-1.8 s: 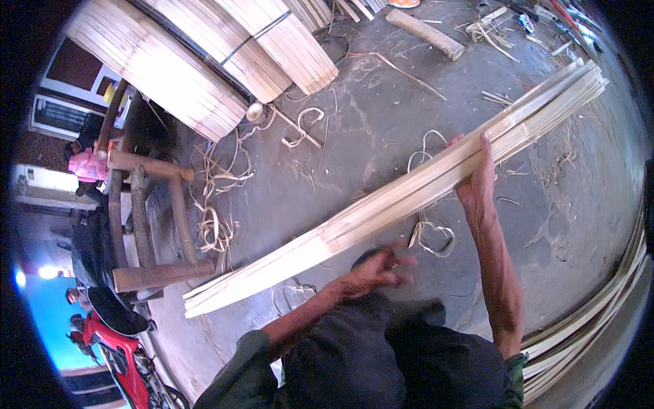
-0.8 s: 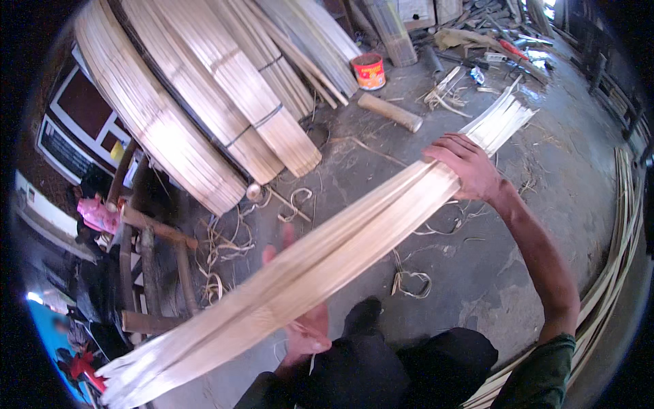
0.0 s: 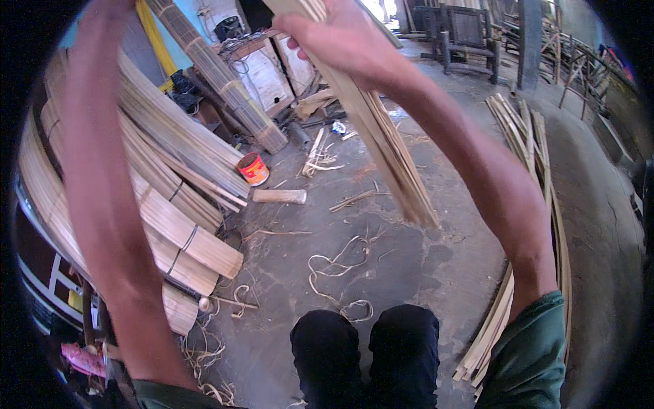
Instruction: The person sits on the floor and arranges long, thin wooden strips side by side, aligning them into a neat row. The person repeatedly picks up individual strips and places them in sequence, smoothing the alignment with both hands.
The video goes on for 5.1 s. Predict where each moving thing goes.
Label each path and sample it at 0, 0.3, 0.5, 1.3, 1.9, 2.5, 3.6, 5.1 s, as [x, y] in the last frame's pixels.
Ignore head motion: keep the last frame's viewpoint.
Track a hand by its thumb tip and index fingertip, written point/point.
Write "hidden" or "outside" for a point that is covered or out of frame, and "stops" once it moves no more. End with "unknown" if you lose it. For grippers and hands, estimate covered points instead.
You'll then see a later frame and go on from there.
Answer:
bundle of pale bamboo strips: [342, 72] [374, 82] [362, 109] [399, 217] [407, 235] [401, 216] [445, 222] [465, 248]
long tangled bamboo tie: [332, 266] [332, 266] [332, 266] [332, 266] [332, 266] [332, 266] [332, 266] [353, 267]
right hand: [284, 18]/[278, 6] outside outside [415, 205]/[406, 210] [418, 199]/[407, 207] [424, 229]/[423, 231] [417, 338]/[424, 336] [465, 351]/[475, 346]

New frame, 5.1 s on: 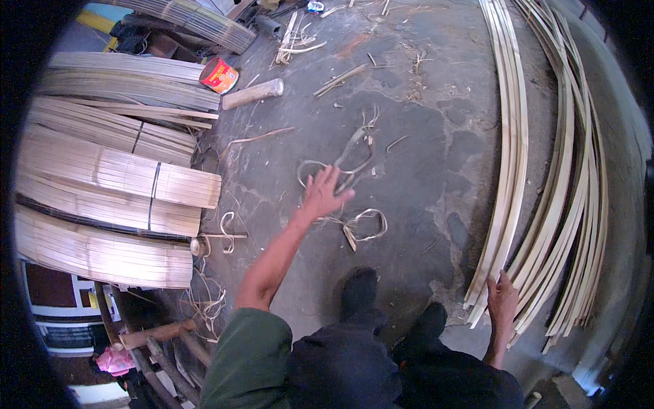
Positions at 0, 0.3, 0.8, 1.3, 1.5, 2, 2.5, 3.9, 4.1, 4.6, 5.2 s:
long tangled bamboo tie: [335, 172] [331, 241] [237, 284] [199, 297] [199, 297] hidden hidden hidden hidden hidden hidden
long thin bamboo strip: hidden hidden hidden hidden hidden hidden hidden hidden [511, 144] [459, 112] [424, 107]
long thin bamboo strip: hidden hidden hidden hidden hidden hidden hidden hidden [519, 149] [507, 127] [455, 120]
left hand: [351, 194]/[334, 167] [365, 257]/[364, 235] [253, 297]/[244, 289] [322, 236]/[321, 215] [383, 241]/[393, 222] [409, 270]/[417, 258] [461, 246]/[464, 243] [457, 257]/[457, 247] [474, 246]/[478, 252] [428, 208]/[433, 223] [403, 203]/[405, 217]
right hand: [490, 279]/[501, 272] [475, 262]/[484, 250] [465, 245]/[468, 236] [479, 266]/[486, 252] [485, 267]/[499, 255] [470, 276]/[490, 260] [465, 264]/[481, 252] [499, 262]/[507, 258] [480, 262]/[486, 256] [475, 255]/[486, 247] [436, 230]/[441, 219]

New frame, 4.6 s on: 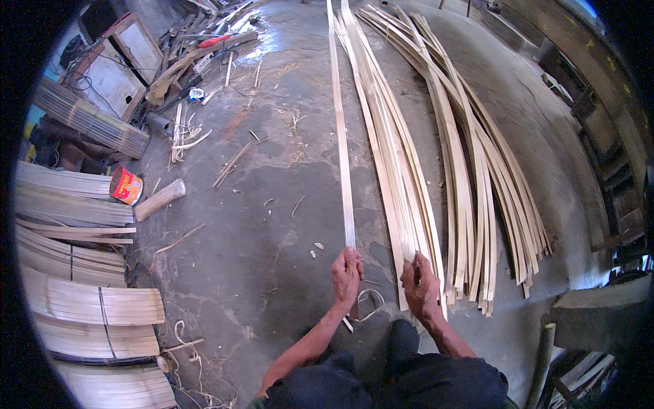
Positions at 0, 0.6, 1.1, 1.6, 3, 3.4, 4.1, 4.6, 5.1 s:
long thin bamboo strip: [343, 153] [312, 162] [319, 164] [324, 169] [309, 168] stops
long thin bamboo strip: [387, 148] [342, 162] [333, 167] [336, 169] stops
long thin bamboo strip: hidden hidden hidden hidden [372, 164] [349, 165] [345, 168] stops
left hand: [348, 248]/[359, 258] [326, 254]/[334, 264] [342, 266]/[342, 264] [344, 273]/[343, 271] [357, 264]/[356, 252] [355, 274]/[352, 262] [355, 276]/[344, 263] [362, 277]/[358, 272] [367, 273]/[366, 269]
right hand: [408, 265]/[414, 253] [365, 262]/[365, 251] [357, 287]/[363, 268] [356, 281]/[361, 265] [389, 274]/[396, 259] [369, 275]/[374, 260] [365, 283]/[372, 266] [381, 276]/[393, 257] [403, 269]/[406, 259]

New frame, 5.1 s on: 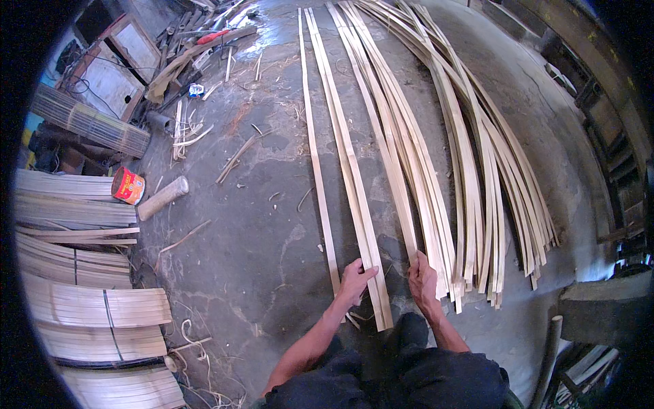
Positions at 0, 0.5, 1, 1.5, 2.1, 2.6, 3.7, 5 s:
long thin bamboo strip: [390, 158] [368, 158] [360, 157] [346, 151] [323, 161] [318, 162] [320, 168] [320, 168]
long thin bamboo strip: [394, 157] [394, 157] [394, 157] [394, 157] [394, 157] [394, 157] [404, 159] [337, 157]
left hand: [376, 267]/[375, 263] [372, 269]/[369, 265] [373, 268]/[368, 266] [337, 262]/[323, 252] [335, 256]/[336, 258] [331, 254]/[333, 254] [379, 268]/[364, 245] [344, 245]/[335, 233]
right hand: [413, 262]/[416, 252] [391, 265]/[395, 248] [386, 272]/[390, 256] [376, 270]/[380, 251] [348, 276]/[352, 259] [346, 283]/[349, 265] [419, 258]/[428, 244] [357, 275]/[362, 261]

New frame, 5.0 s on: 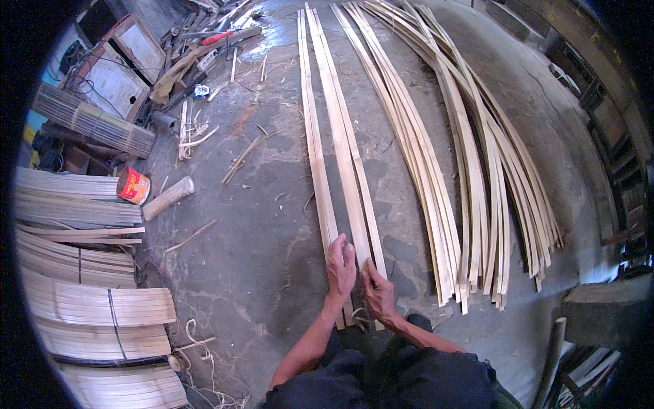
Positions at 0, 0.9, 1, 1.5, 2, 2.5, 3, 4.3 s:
long thin bamboo strip: [359, 162] [359, 162] [359, 162] [359, 162] [367, 176] [371, 162] [382, 168] [358, 162]
long thin bamboo strip: [343, 158] [346, 163] [346, 166] [350, 180] [352, 175] [355, 162] [355, 168] [353, 162]
left hand: [350, 246]/[341, 234] [366, 256]/[365, 247] [364, 257]/[360, 249] [365, 260]/[351, 241] [374, 268]/[362, 247] [374, 262]/[362, 241] [373, 263]/[354, 240] [367, 240]/[355, 230]
right hand: [362, 276]/[368, 262] [366, 292]/[372, 270] [368, 295]/[370, 274] [382, 288]/[392, 270] [383, 293]/[395, 273] [389, 281]/[398, 263] [401, 275]/[407, 260] [377, 281]/[386, 260]

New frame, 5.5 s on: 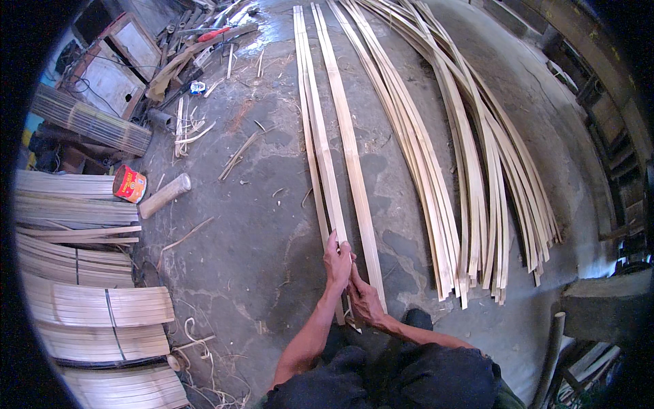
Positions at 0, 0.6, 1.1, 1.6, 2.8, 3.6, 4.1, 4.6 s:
long thin bamboo strip: [324, 156] [315, 152] [310, 160] stops
a few thin bamboo strips: hidden hidden hidden hidden [421, 149] [364, 160] [367, 161] [369, 165]
left hand: [346, 243]/[338, 230] [333, 235]/[321, 224] [324, 246]/[312, 234] [322, 247]/[309, 235] [377, 241]/[366, 223] [376, 254]/[365, 237] [371, 253]/[358, 236] [373, 254]/[356, 233]
right hand: [350, 283]/[354, 261] [361, 285]/[360, 272] [364, 287]/[360, 276] [425, 252]/[426, 240] [433, 260]/[443, 250] [386, 274]/[393, 258] [390, 276]/[394, 261] [390, 279]/[392, 262]

